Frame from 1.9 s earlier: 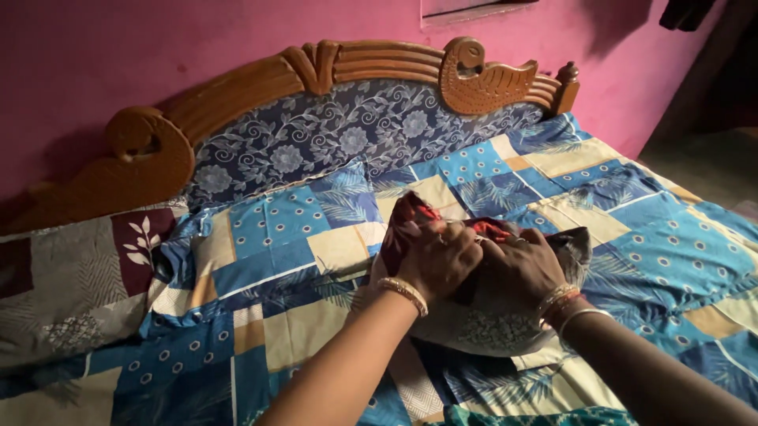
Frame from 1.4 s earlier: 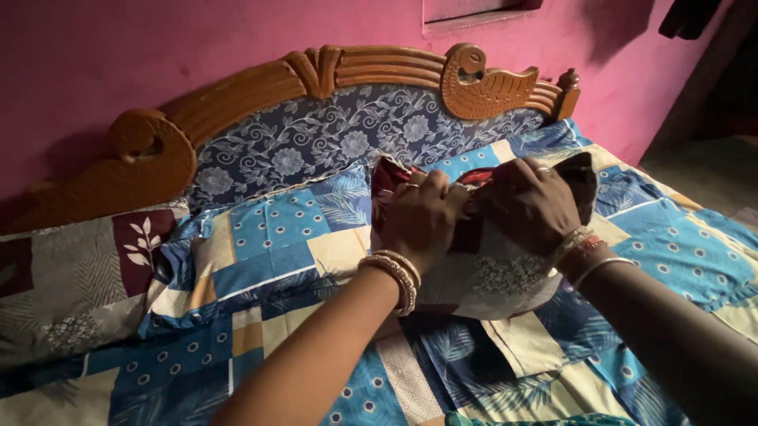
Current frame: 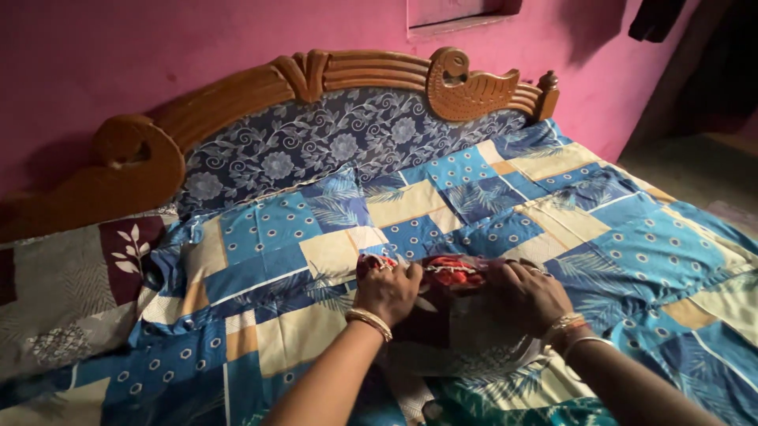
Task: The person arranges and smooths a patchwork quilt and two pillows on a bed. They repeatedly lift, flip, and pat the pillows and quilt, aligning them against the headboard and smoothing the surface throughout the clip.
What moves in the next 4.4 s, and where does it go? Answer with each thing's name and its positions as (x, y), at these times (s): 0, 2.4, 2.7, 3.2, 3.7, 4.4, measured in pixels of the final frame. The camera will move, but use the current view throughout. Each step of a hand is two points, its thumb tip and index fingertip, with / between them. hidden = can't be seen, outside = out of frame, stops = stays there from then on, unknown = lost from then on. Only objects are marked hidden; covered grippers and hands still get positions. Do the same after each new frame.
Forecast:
grey and maroon patchwork pillow: (459, 317) (449, 154) (454, 160) (445, 188) (503, 108) (444, 316)
left hand: (411, 277)/(408, 270) (343, 84)/(343, 86) (335, 103)/(335, 96) (339, 100)/(345, 100) (356, 53)/(355, 51) (321, 293)/(306, 291)

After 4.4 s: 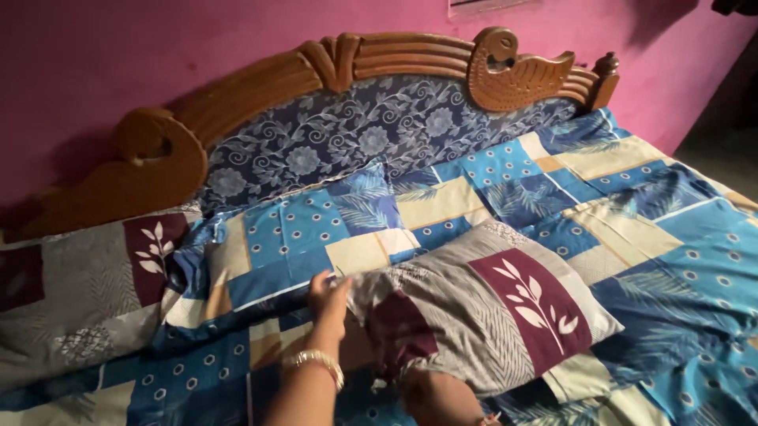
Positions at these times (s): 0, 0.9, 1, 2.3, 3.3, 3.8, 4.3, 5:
grey and maroon patchwork pillow: (474, 310) (439, 308) (440, 308) (442, 311) (438, 311) (445, 296) (449, 304) (459, 255)
left hand: (345, 281)/(329, 279) (346, 338)/(327, 349) (342, 337)/(324, 347) (341, 336)/(333, 346) (380, 328)/(349, 299) (435, 303)/(421, 264) (359, 267)/(348, 275) (324, 288)/(325, 266)
right hand: (412, 397)/(406, 389) (554, 329)/(576, 314) (560, 329)/(569, 321) (563, 318)/(570, 336) (521, 313)/(531, 285) (469, 291)/(475, 257) (530, 264)/(538, 273) (585, 281)/(582, 257)

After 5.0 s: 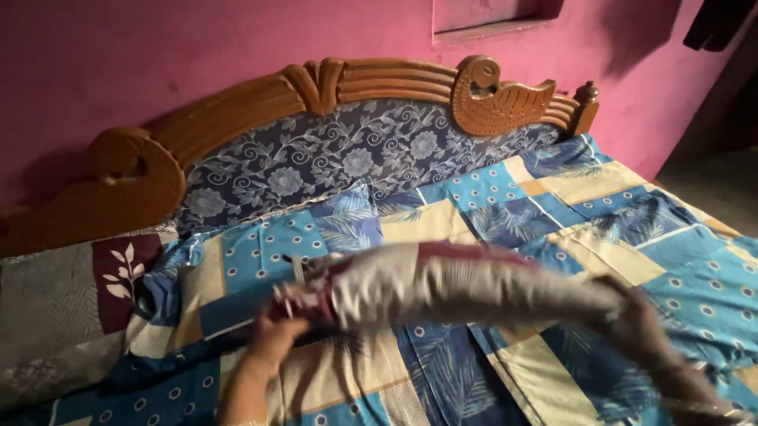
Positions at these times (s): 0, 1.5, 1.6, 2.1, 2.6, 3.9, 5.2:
grey and maroon patchwork pillow: (450, 286) (437, 359) (433, 355) (456, 304) (452, 285) (436, 340) (436, 368)
left hand: (304, 323)/(305, 298) (325, 424)/outside (310, 394)/(305, 415) (252, 194)/(259, 216) (204, 227)/(237, 246) (307, 371)/(291, 363) (374, 347)/(356, 325)
right hand: (586, 315)/(583, 289) (590, 413)/outside (600, 382)/(602, 390) (683, 195)/(697, 206) (700, 215)/(694, 224) (572, 373)/(580, 372) (494, 354)/(509, 331)

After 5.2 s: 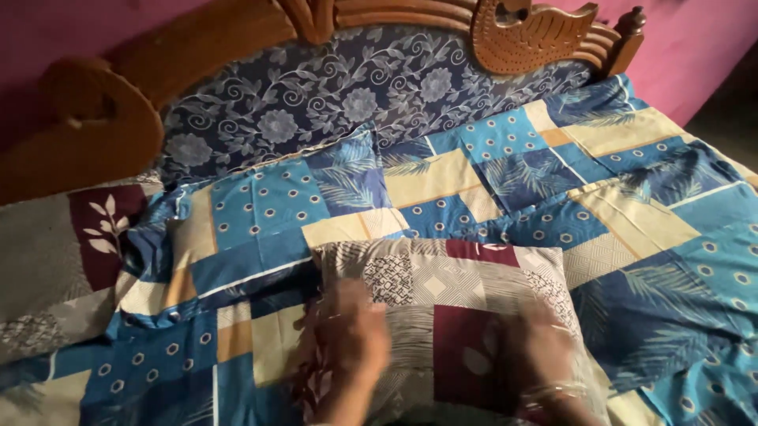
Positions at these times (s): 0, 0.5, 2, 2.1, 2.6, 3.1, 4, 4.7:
grey and maroon patchwork pillow: (448, 334) (450, 315) (466, 395) (469, 399) (477, 381) (477, 346) (471, 342) (474, 329)
left hand: (382, 311)/(364, 288) (415, 259)/(372, 232) (328, 261)/(304, 261) (333, 256)/(304, 253) (325, 298)/(318, 307) (253, 242)/(254, 249) (292, 295)/(284, 315) (235, 233)/(231, 239)
right hand: (509, 322)/(527, 298) (510, 262)/(541, 248) (673, 410)/(669, 405) outside/(671, 415) (698, 354)/(668, 344) outside/(739, 267) (705, 282)/(684, 278) outside/(753, 224)

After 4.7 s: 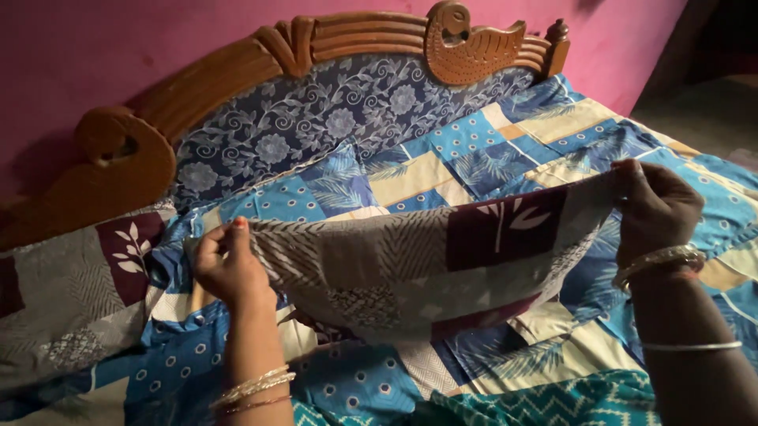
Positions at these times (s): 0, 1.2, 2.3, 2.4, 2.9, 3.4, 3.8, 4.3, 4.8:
grey and maroon patchwork pillow: (432, 266) (426, 294) (418, 296) (420, 298) (414, 303) (423, 304) (423, 284) (425, 298) (424, 286)
left hand: (243, 218)/(241, 225) (415, 283)/(411, 257) (375, 300)/(345, 278) (352, 311)/(320, 297) (416, 312)/(395, 281) (335, 290)/(314, 295) (322, 282)/(306, 289) (411, 297)/(385, 267) (436, 262)/(422, 237)
right hand: (623, 162)/(616, 164) (439, 287)/(436, 255) (458, 290)/(475, 257) (470, 286)/(491, 256) (450, 321)/(464, 280) (530, 278)/(540, 306) (540, 273)/(551, 275) (446, 312)/(460, 274) (433, 279)/(433, 250)

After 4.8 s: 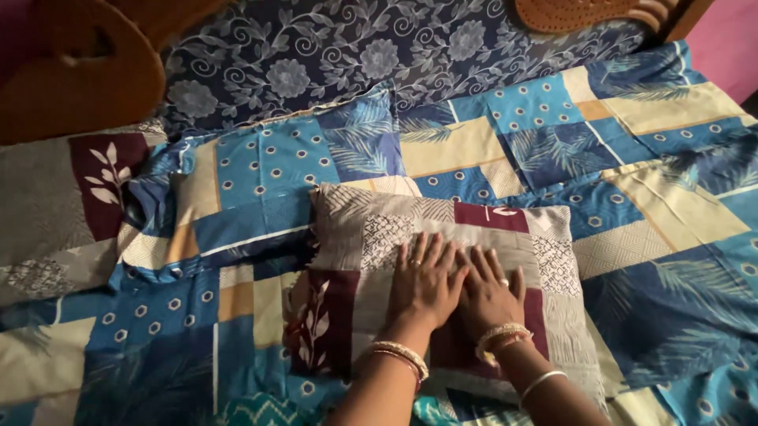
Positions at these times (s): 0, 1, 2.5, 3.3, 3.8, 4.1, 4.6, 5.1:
grey and maroon patchwork pillow: (444, 290) (447, 285) (451, 287) (455, 292) (448, 279) (446, 275) (446, 283) (451, 273)
left hand: (467, 267)/(455, 230) (374, 272)/(331, 256) (439, 314)/(403, 264) (444, 322)/(399, 266) (412, 266)/(368, 238) (410, 263)/(367, 236) (411, 263)/(374, 233) (413, 261)/(378, 230)
right hand: (457, 282)/(465, 246) (543, 309)/(586, 289) (508, 360)/(563, 311) (494, 320)/(531, 281) (495, 315)/(526, 274) (492, 314)/(521, 272) (491, 315)/(522, 275) (495, 313)/(528, 277)

